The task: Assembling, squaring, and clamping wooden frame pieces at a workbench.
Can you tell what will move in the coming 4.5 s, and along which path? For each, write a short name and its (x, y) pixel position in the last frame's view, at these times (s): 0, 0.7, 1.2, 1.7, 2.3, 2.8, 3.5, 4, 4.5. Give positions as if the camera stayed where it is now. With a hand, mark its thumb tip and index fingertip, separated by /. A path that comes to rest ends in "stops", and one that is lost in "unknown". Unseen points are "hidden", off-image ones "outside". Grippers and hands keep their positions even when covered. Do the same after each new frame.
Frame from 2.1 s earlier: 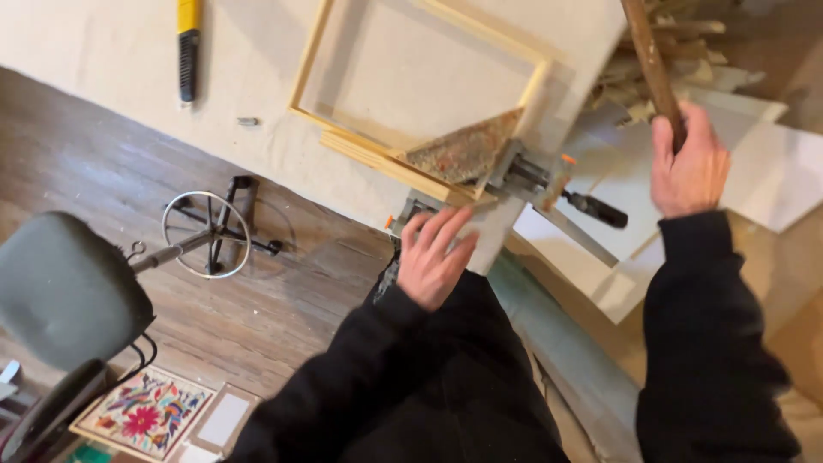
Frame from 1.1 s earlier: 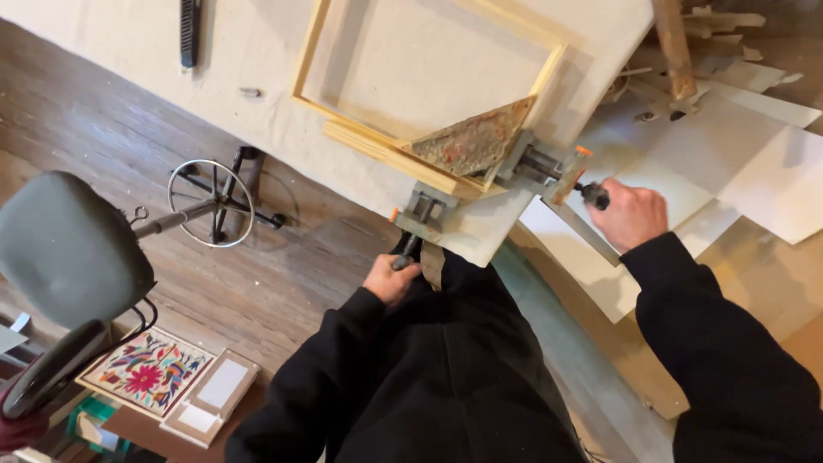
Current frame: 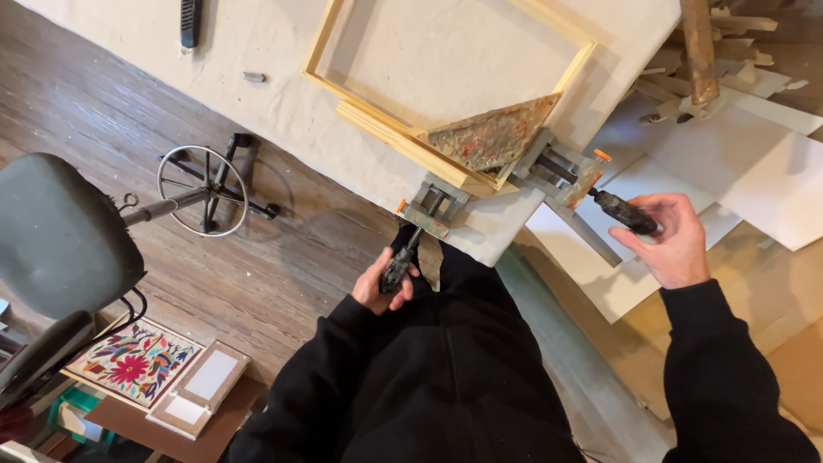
light wooden frame: (449, 64) (449, 64) (449, 64) (449, 64) (449, 64) (453, 50) outside outside outside
paint-stained triangular plate: (492, 136) (492, 136) (492, 136) (498, 138) (457, 70) (468, 53) stops
left hand: (390, 258)/(409, 277) (382, 255)/(398, 260) (440, 191)/(439, 136) (470, 183)/(466, 114) (437, 120)/(430, 50) (433, 150)/(418, 112) (20, 227)/outside outside outside
right hand: (618, 228)/(644, 206) (626, 236)/(642, 208) (669, 216)/(670, 202) (668, 213)/(666, 202) (630, 141)/(637, 124) (593, 47)/(591, 28) (174, 283)/(206, 168) outside (11, 452)/outside

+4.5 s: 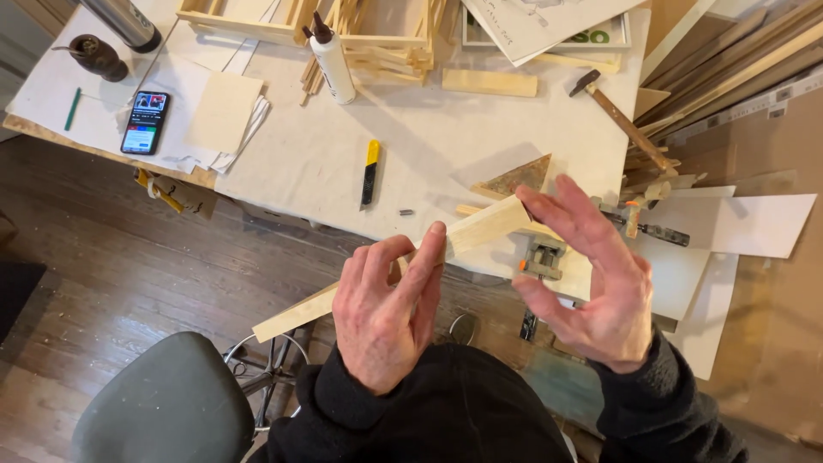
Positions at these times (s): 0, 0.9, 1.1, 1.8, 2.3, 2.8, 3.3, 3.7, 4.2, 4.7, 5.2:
light wooden frame: (401, 268) (416, 267) (433, 171) (356, 129) (367, 111) (362, 84) outside outside outside (387, 34) (387, 34)
yellow and black utility knife: (370, 174) (370, 174) (370, 174) (370, 174) (370, 174) (370, 174) (370, 174) (370, 174) (370, 174) (370, 174) (395, 175)
left hand: (433, 270)/(438, 222) (410, 258)/(405, 222) (330, 195)/(321, 156) (185, 113)/(185, 78) (203, 95)/(198, 61) (215, 72)/(209, 43) outside outside outside (242, 3)/(247, 10) (388, 210)/(382, 193)
right hand: (514, 276)/(564, 176) (601, 286)/(633, 247) (652, 256)/(662, 252) (592, 271)/(601, 268) (564, 236)/(548, 223) (527, 219)/(515, 196) (504, 129)/(502, 110) outside/(471, 2) (421, 57)/(407, 65) (451, 167)/(450, 169) (466, 253)/(464, 257)

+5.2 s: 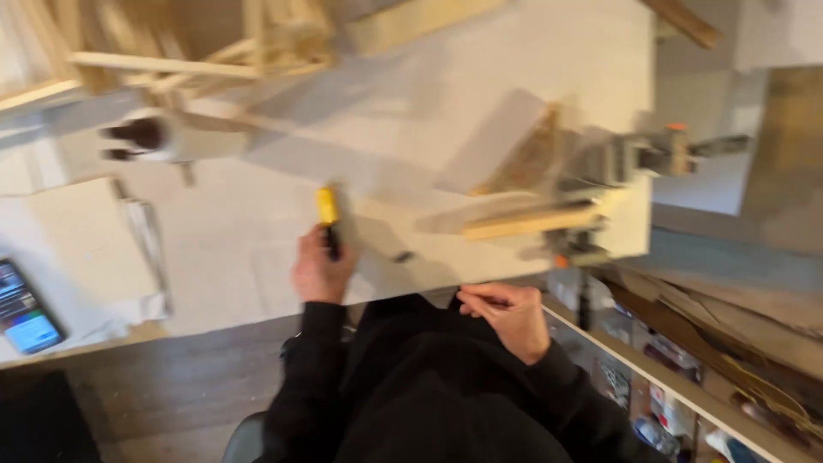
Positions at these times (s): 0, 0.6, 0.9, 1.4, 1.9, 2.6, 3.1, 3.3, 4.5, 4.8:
yellow and black utility knife: (329, 225) (697, 304) (768, 256) (750, 285) (701, 233) (700, 230) (692, 228) (697, 229) (705, 244) (699, 238)
left hand: (344, 242)/(325, 226) (634, 291)/(649, 278) (676, 292)/(684, 255) (639, 269)/(635, 251) (587, 225)/(599, 197) stops
right hand: (468, 293)/(467, 291) (631, 305)/(625, 265) (689, 256)/(702, 245) (662, 273)/(662, 256) (647, 203)/(656, 191) (643, 205)/(652, 198) (636, 203)/(645, 198) (636, 204)/(644, 199) (645, 213)/(654, 206) (645, 214)/(656, 205)

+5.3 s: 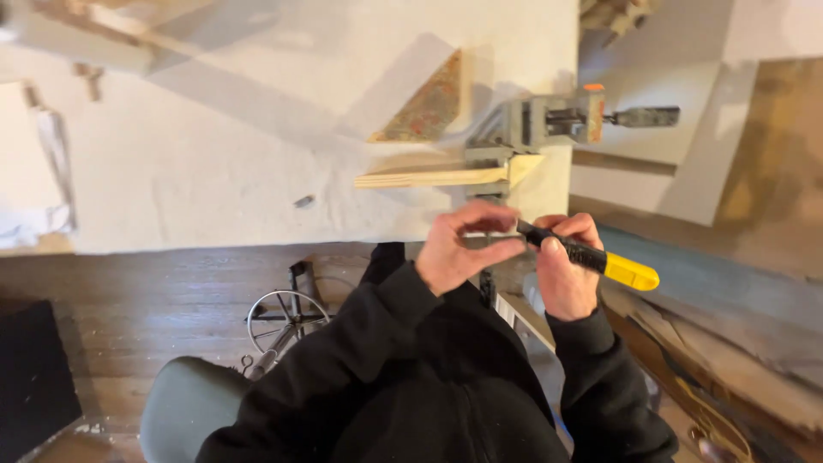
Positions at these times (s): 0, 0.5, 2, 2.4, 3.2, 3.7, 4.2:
light wooden frame: hidden (102, 77) (102, 77) outside outside outside outside
yellow and black utility knife: (586, 256) (482, 280) (93, 197) (93, 197) (93, 197) (93, 197) hidden
stack of small wooden frames: hidden outside outside outside outside outside (322, 6)
left hand: (512, 246)/(510, 213) (310, 282)/(329, 273) outside/(18, 202) outside outside outside outside
right hand: (547, 245)/(558, 239) (458, 261)/(463, 243) (208, 131)/(219, 117) outside outside outside outside

